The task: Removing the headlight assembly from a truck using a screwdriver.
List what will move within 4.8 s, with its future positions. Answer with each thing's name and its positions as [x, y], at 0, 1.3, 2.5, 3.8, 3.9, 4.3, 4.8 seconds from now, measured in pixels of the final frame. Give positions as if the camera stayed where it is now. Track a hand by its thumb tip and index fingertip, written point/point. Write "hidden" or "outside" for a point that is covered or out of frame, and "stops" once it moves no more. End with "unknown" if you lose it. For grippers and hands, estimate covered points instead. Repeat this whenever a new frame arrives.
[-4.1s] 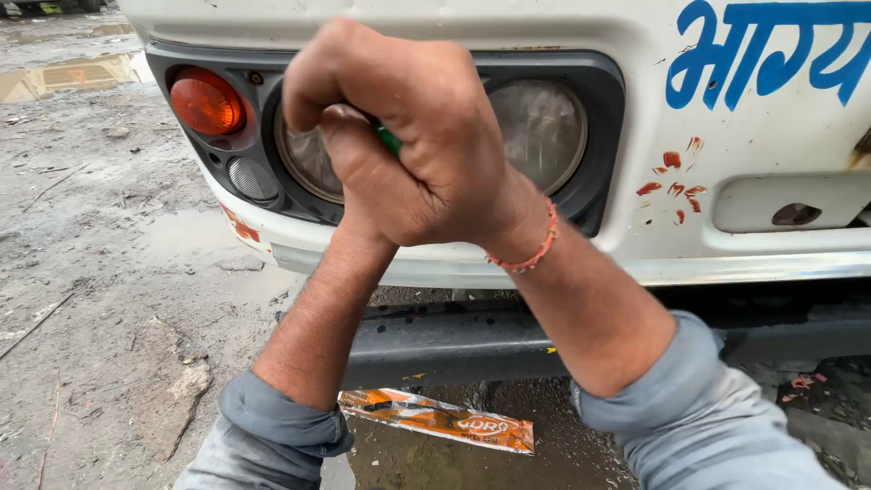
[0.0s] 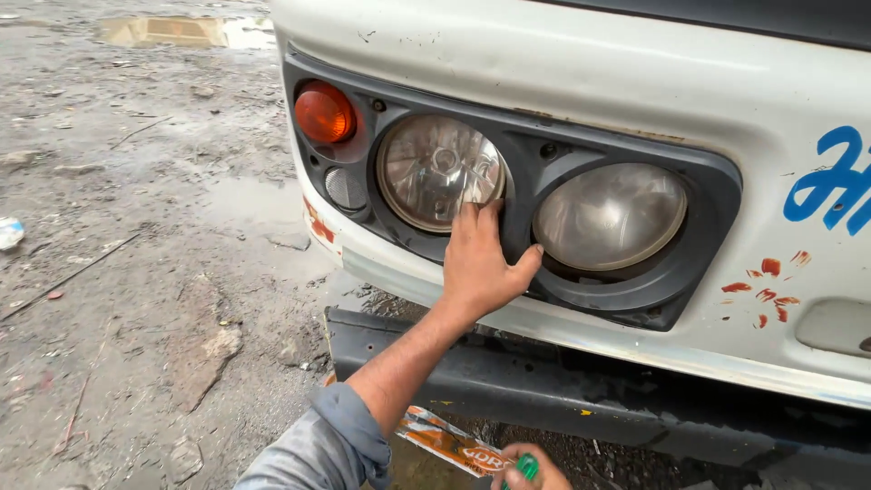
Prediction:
green-handled screwdriver: [525, 468] [630, 274] [580, 197] [569, 200] [566, 196] [514, 189] [533, 219]
steel screwdriver shaft: hidden [569, 197] hidden [541, 160] [540, 158] [504, 156] [513, 156]
left hand: [536, 252]/[497, 202] [551, 176]/[519, 115] [578, 210]/[573, 151] [533, 227]/[498, 190] [533, 225]/[498, 189] [532, 231]/[492, 167] [543, 217]/[553, 201]
right hand: [515, 467]/[512, 447] [618, 303]/[697, 326] [627, 232]/[597, 207] [648, 305]/[638, 248] [665, 314]/[643, 250] [518, 300]/[544, 298] [558, 331]/[570, 292]

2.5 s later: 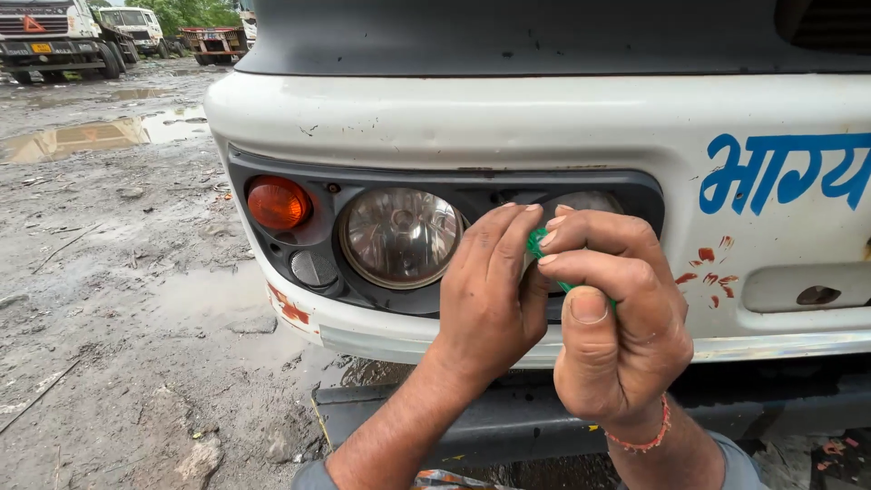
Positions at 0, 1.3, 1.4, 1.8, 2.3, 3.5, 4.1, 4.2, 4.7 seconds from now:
green-handled screwdriver: [542, 245] [534, 253] [530, 247] [486, 251] [505, 269] hidden [527, 362] [532, 361] [555, 354]
steel screwdriver shaft: hidden [503, 223] [500, 219] [470, 224] [475, 218] hidden hidden hidden hidden
left hand: [540, 250]/[524, 203] [501, 265]/[461, 238] [501, 264]/[462, 237] [503, 273]/[454, 223] [511, 262]/[517, 248] [518, 255]/[516, 232] stops
right hand: [590, 277]/[559, 256] [623, 334]/[600, 282] [637, 338]/[605, 282] [516, 353]/[534, 340] [556, 372]/[555, 331] [528, 332]/[520, 313] [499, 379]/[504, 345] [499, 377]/[502, 348] [515, 368]/[518, 358]

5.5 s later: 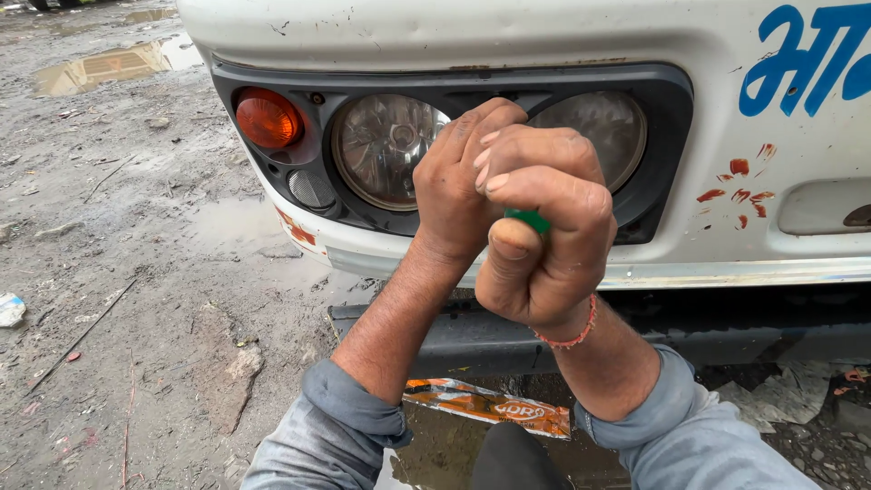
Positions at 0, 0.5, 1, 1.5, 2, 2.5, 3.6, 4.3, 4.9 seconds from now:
green-handled screwdriver: [528, 220] [534, 233] [527, 229] [519, 226] [512, 223] [518, 238] [520, 140] [520, 127] [529, 104]
steel screwdriver shaft: hidden hidden hidden hidden hidden [507, 140] [510, 131] [510, 131] [506, 118]
left hand: [522, 143]/[517, 121] [526, 134]/[519, 119] [529, 149]/[524, 120] [536, 143]/[530, 112] [519, 135]/[517, 112] [511, 136]/[512, 115] [506, 118]/[499, 98] stops
right hand: [496, 245]/[509, 189] [492, 214]/[503, 178] [526, 249]/[520, 212] [561, 235]/[542, 202] [485, 227]/[478, 179] [463, 274]/[502, 255] [497, 255]/[502, 233] [504, 223]/[531, 220] [524, 209]/[525, 191]

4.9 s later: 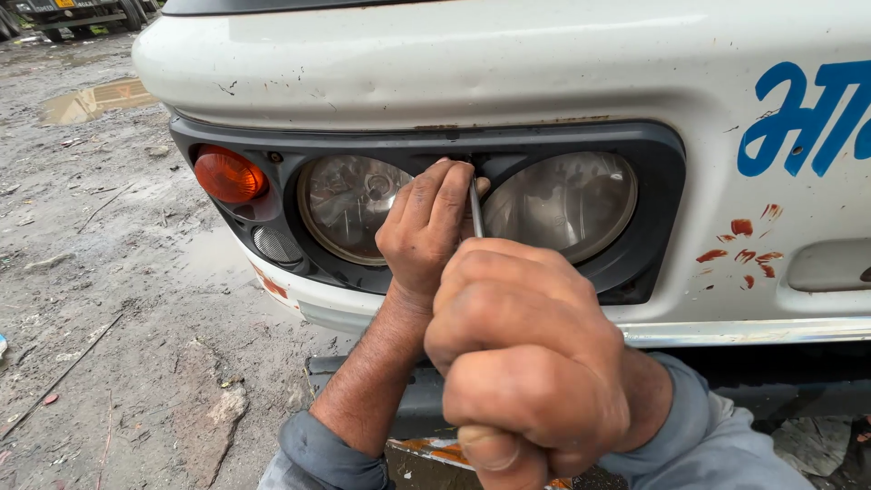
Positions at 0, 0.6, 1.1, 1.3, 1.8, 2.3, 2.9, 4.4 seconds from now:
green-handled screwdriver: [480, 240] [476, 227] [483, 244] [480, 237] [480, 230] [475, 228] [458, 344] [448, 390]
steel screwdriver shaft: [475, 208] [478, 217] [481, 220] [478, 224] [478, 214] [474, 207] [468, 188] [411, 245]
left hand: [483, 182]/[469, 166] [499, 200]/[491, 172] [504, 192]/[488, 175] [503, 194]/[487, 172] [496, 196]/[482, 170] [498, 192]/[470, 179] [483, 241]/[479, 200] [470, 194]/[422, 135]
right hand: [471, 385]/[478, 347] [444, 357]/[451, 341] [436, 388]/[446, 366] [469, 364]/[483, 348] [478, 356]/[465, 329] [450, 374]/[457, 342] [426, 422]/[429, 357] [447, 417]/[430, 350]

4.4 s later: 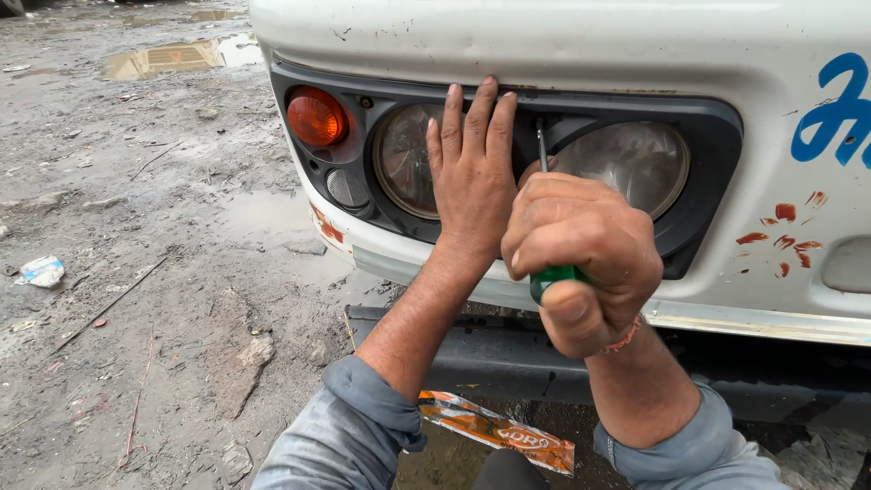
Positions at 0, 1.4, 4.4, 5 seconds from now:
green-handled screwdriver: [555, 278] [769, 178] hidden hidden
steel screwdriver shaft: [542, 150] hidden hidden [257, 327]
dark grey headlight bezel: [521, 163] [533, 200] [568, 139] [568, 139]
left hand: [541, 157]/[507, 93] [543, 137]/[519, 96] unknown
right hand: [562, 290]/[533, 253] [716, 163]/[765, 135] unknown

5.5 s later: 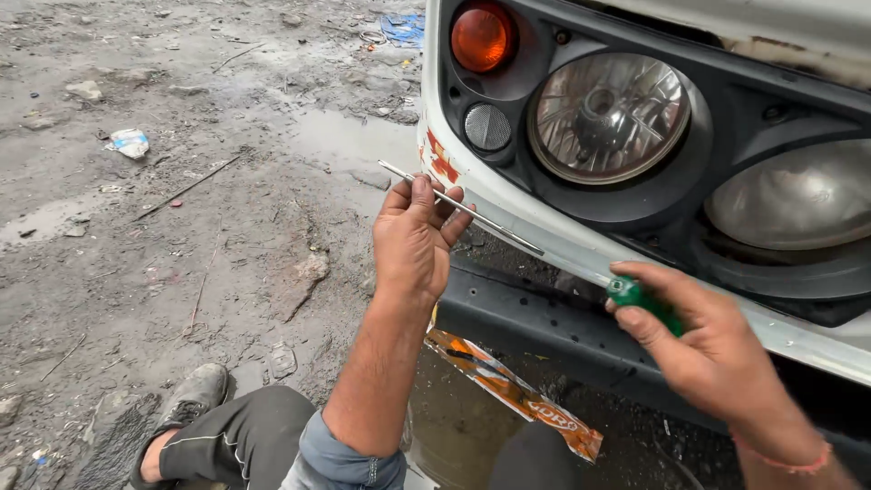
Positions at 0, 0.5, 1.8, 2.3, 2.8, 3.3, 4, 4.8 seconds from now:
green-handled screwdriver: [645, 305] [549, 308] [516, 346] [472, 267] [459, 179] [447, 161] [427, 148] [419, 176]
steel screwdriver shaft: [461, 208] [464, 237] [468, 279] [446, 230] [430, 121] [424, 115] [411, 103] hidden
left hand: [414, 179]/[421, 183] [437, 213]/[443, 212] [467, 270]/[473, 272] [442, 228]/[462, 229] [457, 227]/[444, 193] [488, 287]/[474, 224] [480, 259]/[466, 207] [456, 129]/[454, 109]
right hand: [635, 304]/[625, 260] [539, 316]/[534, 283] [514, 336]/[505, 310] [474, 282]/[483, 259] [449, 210]/[465, 193] [440, 180]/[454, 166] [423, 157]/[428, 146] [401, 187]/[412, 177]

